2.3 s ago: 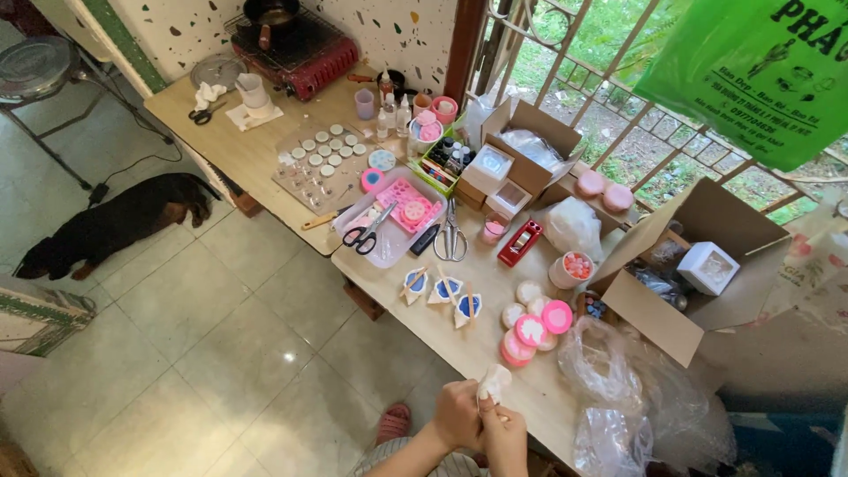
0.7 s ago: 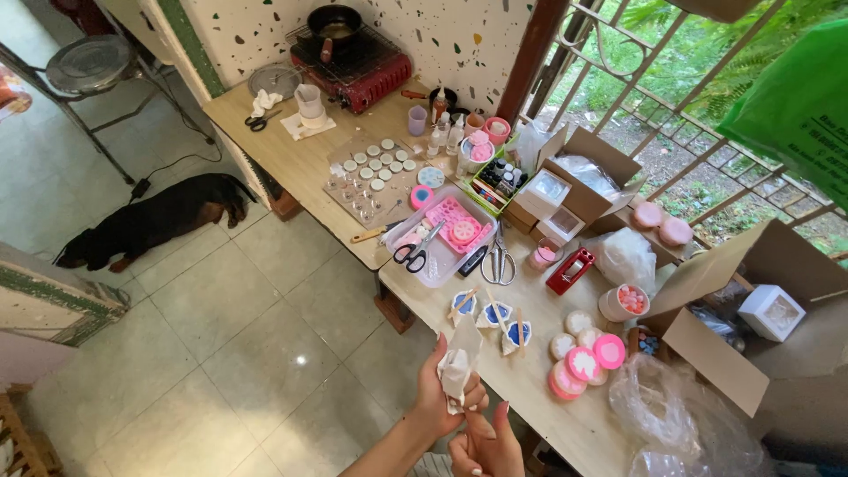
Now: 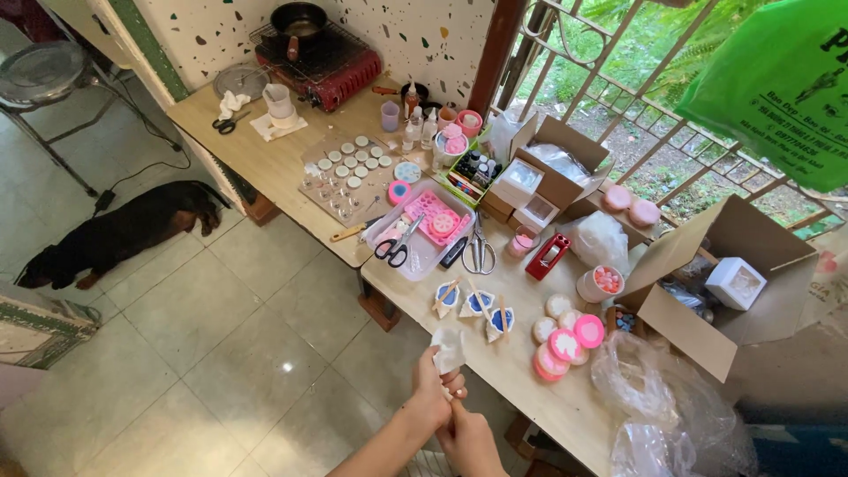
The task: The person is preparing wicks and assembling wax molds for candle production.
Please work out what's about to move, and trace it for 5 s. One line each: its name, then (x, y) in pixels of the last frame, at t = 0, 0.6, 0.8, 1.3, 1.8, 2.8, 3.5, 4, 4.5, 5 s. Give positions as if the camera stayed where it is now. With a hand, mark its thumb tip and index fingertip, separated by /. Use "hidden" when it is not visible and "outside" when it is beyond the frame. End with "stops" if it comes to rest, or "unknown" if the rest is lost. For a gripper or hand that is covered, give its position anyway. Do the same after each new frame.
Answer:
white tissue: (448, 351) (469, 392) (467, 410) (471, 449) (463, 439) (444, 415) (476, 420) (466, 411) (458, 410) (459, 411)
left hand: (432, 347)/(437, 366) (470, 356)/(497, 362) (468, 357)/(503, 387) (460, 465)/(470, 451) (495, 353)/(485, 306) (512, 414)/(520, 347) (520, 428)/(518, 386) (514, 411)/(517, 385) (505, 406)/(511, 381) (508, 406)/(513, 385)
right hand: (439, 426)/(444, 397) (481, 388)/(486, 358) (480, 393)/(480, 377) (486, 451)/(485, 433) unknown

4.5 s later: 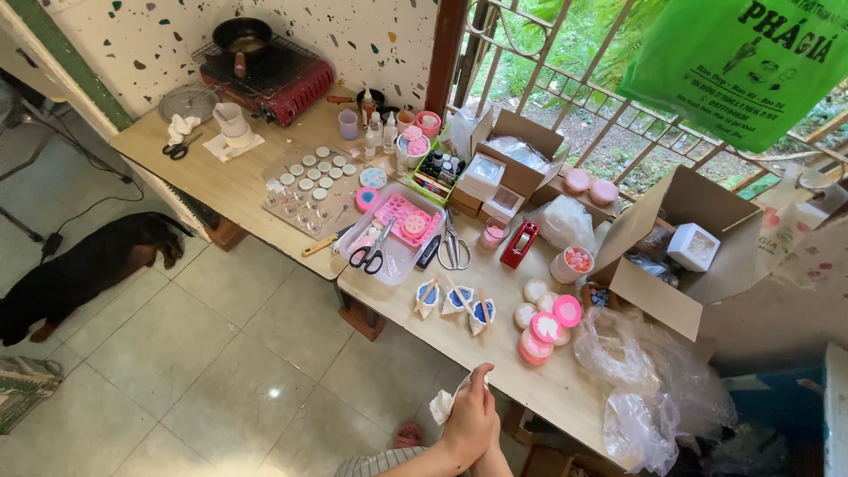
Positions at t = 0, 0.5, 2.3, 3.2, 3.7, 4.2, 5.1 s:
white tissue: (444, 404) (444, 405) (596, 371) (499, 341) (393, 241) (385, 267) (385, 267)
clear plastic zip bag: (639, 431) (639, 431) (639, 431) (639, 431) (639, 431) (635, 417) (695, 417)
left hand: (486, 390)/(489, 366) (489, 390)/(491, 369) (371, 313)/(371, 251) (499, 319)/(506, 315) (388, 245)/(387, 230) (387, 249)/(381, 248) (522, 329)/(514, 325)
right hand: (483, 392)/(477, 381) (486, 390)/(479, 381) (604, 378)/(599, 367) (501, 335)/(510, 336) (528, 358)/(538, 354) (598, 438)/(635, 462) (683, 430)/(685, 436)

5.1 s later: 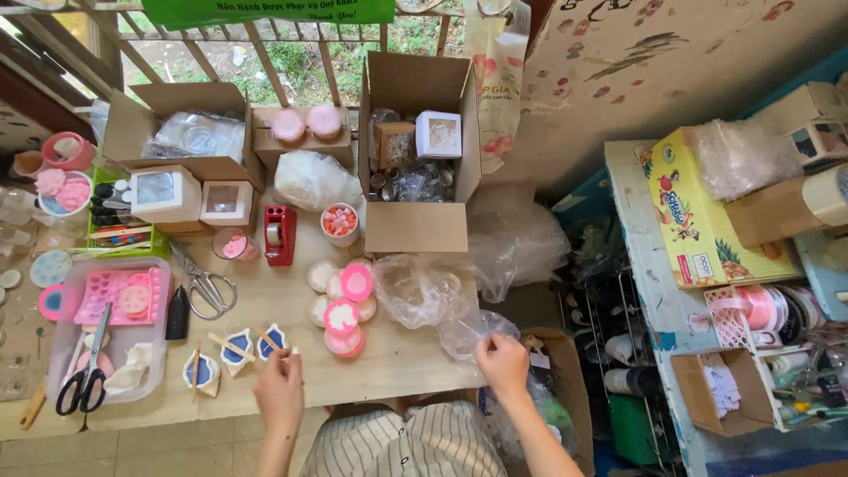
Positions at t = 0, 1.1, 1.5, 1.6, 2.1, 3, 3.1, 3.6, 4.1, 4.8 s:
clear plastic zip bag: (477, 339) (487, 333) (510, 329) (524, 308) (509, 331) (470, 334) (465, 334) (457, 342) (458, 343) (441, 342)
left hand: (291, 357)/(287, 353) (393, 364)/(394, 359) (487, 373)/(470, 309) (492, 347)/(472, 295) (438, 288)/(463, 276) (455, 309)/(449, 301) (458, 313)/(455, 306) (445, 319)/(447, 317) (423, 313)/(420, 315) (390, 325)/(386, 323)
right hand: (483, 343)/(488, 345) (491, 332)/(491, 322) (543, 308)/(548, 301) (555, 291)/(579, 289) (565, 347)/(549, 340) (477, 336)/(479, 322) (475, 330)/(479, 316) (471, 328)/(470, 315) (459, 355)/(459, 340) (505, 367)/(495, 358)

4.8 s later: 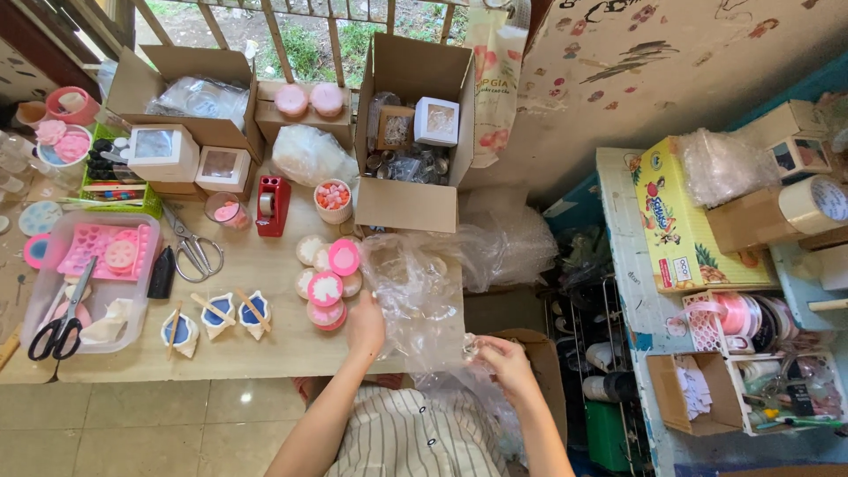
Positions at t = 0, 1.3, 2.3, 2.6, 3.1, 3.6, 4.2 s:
clear plastic zip bag: (421, 322) (368, 315) stops
clear plastic tealight cups: hidden (274, 334) (8, 326) outside hidden hidden hidden
silver metal scissors: (192, 246) (192, 246) (209, 236) (212, 227) (356, 296) (407, 304) (424, 298)
left hand: (373, 301)/(370, 298) (255, 313)/(269, 320) outside outside (201, 257)/(216, 257) (372, 297)/(371, 274) (384, 289)/(380, 282)
right hand: (481, 350)/(473, 342) (333, 338)/(325, 318) (200, 253)/(207, 233) (209, 239)/(212, 225) (337, 280)/(326, 307) (399, 278)/(391, 318) (411, 270)/(414, 298)

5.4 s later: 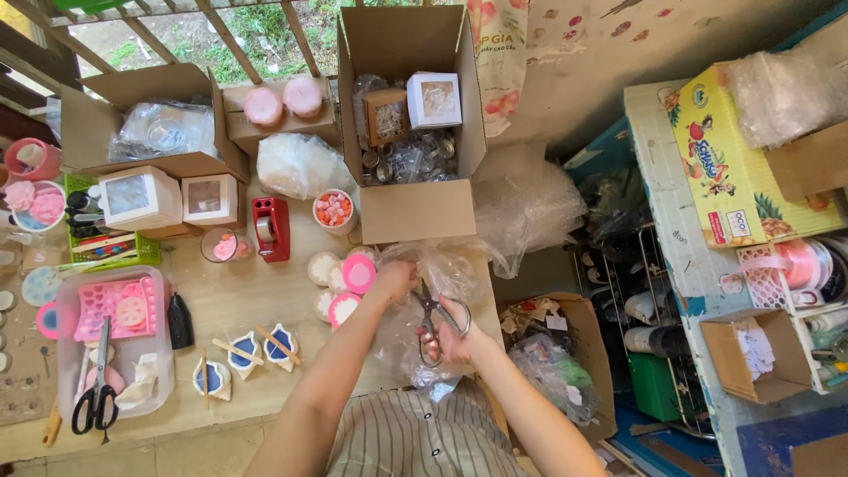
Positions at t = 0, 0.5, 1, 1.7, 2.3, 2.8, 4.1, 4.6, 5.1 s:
silver metal scissors: (433, 313) (439, 323) (442, 320) (444, 330) (422, 328) (424, 330) (439, 325) (448, 316) (443, 315)
left hand: (417, 282)/(412, 276) (425, 289)/(406, 276) (407, 281)/(408, 281) (406, 275)/(404, 274) (416, 281)/(404, 274) (404, 272)/(396, 268) (413, 292)/(400, 270) (403, 273)/(399, 269) (401, 275)/(397, 269)
right hand: (441, 294)/(421, 334) (439, 299)/(434, 331) (444, 298)/(435, 337) (440, 327)/(444, 353) (415, 335)/(435, 341) (413, 337)/(432, 345) (435, 312)/(435, 347) (444, 302)/(446, 336) (442, 298)/(432, 340)

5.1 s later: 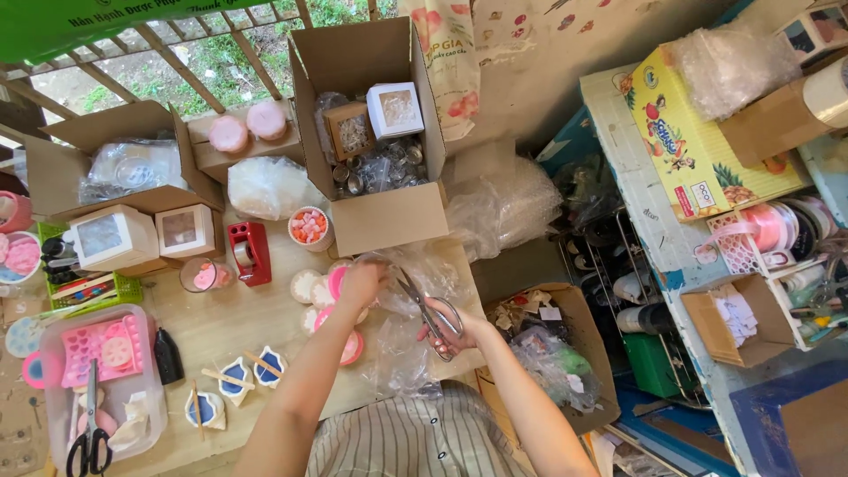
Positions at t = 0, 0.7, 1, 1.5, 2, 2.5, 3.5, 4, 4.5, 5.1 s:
clear plastic tealight cups: hidden hidden hidden (365, 295) (336, 301) (156, 447) outside hidden hidden outside
silver metal scissors: (431, 313) (427, 320) (425, 302) (419, 308) (422, 306) (377, 299) outside outside outside outside
left hand: (386, 280)/(382, 275) (374, 273)/(370, 275) (387, 276)/(378, 273) (373, 274)/(367, 278) (331, 280)/(337, 279) (126, 437)/(148, 412) outside unknown
right hand: (427, 296)/(423, 338) (416, 334)/(440, 338) (419, 327)/(447, 293) (417, 325)/(436, 318) (423, 322)/(444, 315) (385, 327)/(404, 310) outside outside outside outside

